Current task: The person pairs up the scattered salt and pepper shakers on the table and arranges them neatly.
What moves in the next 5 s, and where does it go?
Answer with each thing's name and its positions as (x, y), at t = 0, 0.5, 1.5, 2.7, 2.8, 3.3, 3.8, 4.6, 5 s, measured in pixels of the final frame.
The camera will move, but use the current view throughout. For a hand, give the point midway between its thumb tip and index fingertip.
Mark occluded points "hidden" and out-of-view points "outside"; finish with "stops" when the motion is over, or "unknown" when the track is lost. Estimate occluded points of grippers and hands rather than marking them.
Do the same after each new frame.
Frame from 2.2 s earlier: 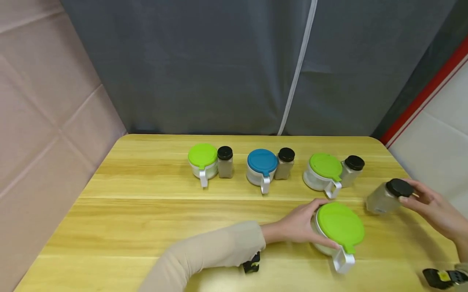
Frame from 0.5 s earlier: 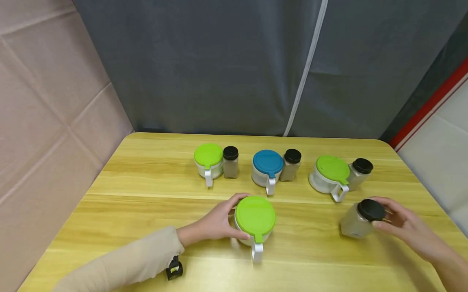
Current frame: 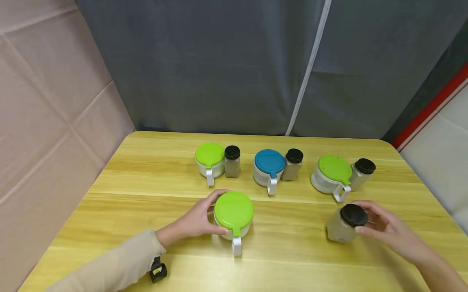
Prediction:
green-lidded seasoning pot: (233, 216) (211, 211) (194, 205) (200, 204) stops
black-capped glass shaker: (346, 224) (323, 228) (273, 223) (228, 204) stops
left hand: (230, 213) (207, 208) (189, 203) (195, 201) (195, 201) (195, 200) (193, 198) (192, 186) (199, 187)
right hand: (357, 217) (331, 223) (275, 218) (227, 201) (227, 202) (226, 201) (226, 200) (252, 192) (268, 190)

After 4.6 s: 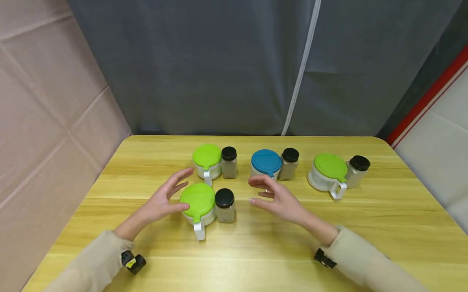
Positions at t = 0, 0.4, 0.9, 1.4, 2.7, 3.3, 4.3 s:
left hand: (190, 188) (197, 189) (212, 192) (233, 208) (285, 222) (300, 213) (316, 195)
right hand: (249, 191) (265, 190) (287, 189) (310, 192) (358, 200) (378, 195) (389, 176)

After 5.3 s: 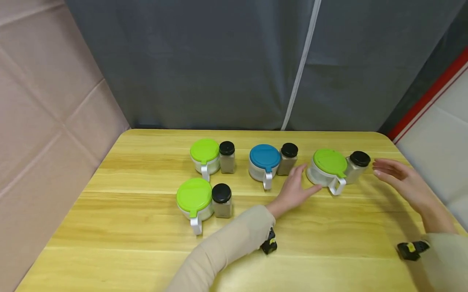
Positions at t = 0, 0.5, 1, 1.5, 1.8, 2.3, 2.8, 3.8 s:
green-lidded seasoning pot: (327, 168) (327, 168) (329, 167) (329, 167) (329, 167) (329, 167) (333, 174) (327, 195)
black-capped glass shaker: (355, 166) (355, 166) (355, 166) (355, 166) (355, 165) (355, 165) (358, 166) (364, 181)
left hand: (315, 174) (323, 167) (324, 162) (328, 160) (329, 160) (330, 163) (336, 171) (328, 188)
right hand: (379, 168) (373, 162) (368, 160) (366, 160) (363, 159) (360, 159) (363, 160) (373, 175)

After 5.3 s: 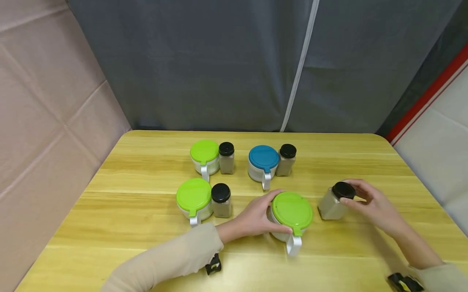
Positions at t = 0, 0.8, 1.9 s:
green-lidded seasoning pot: (290, 217) (272, 213) (271, 211)
black-capped glass shaker: (336, 201) (314, 207) (300, 207)
left hand: (290, 211) (271, 208) (268, 206)
right hand: (345, 193) (320, 199) (302, 203)

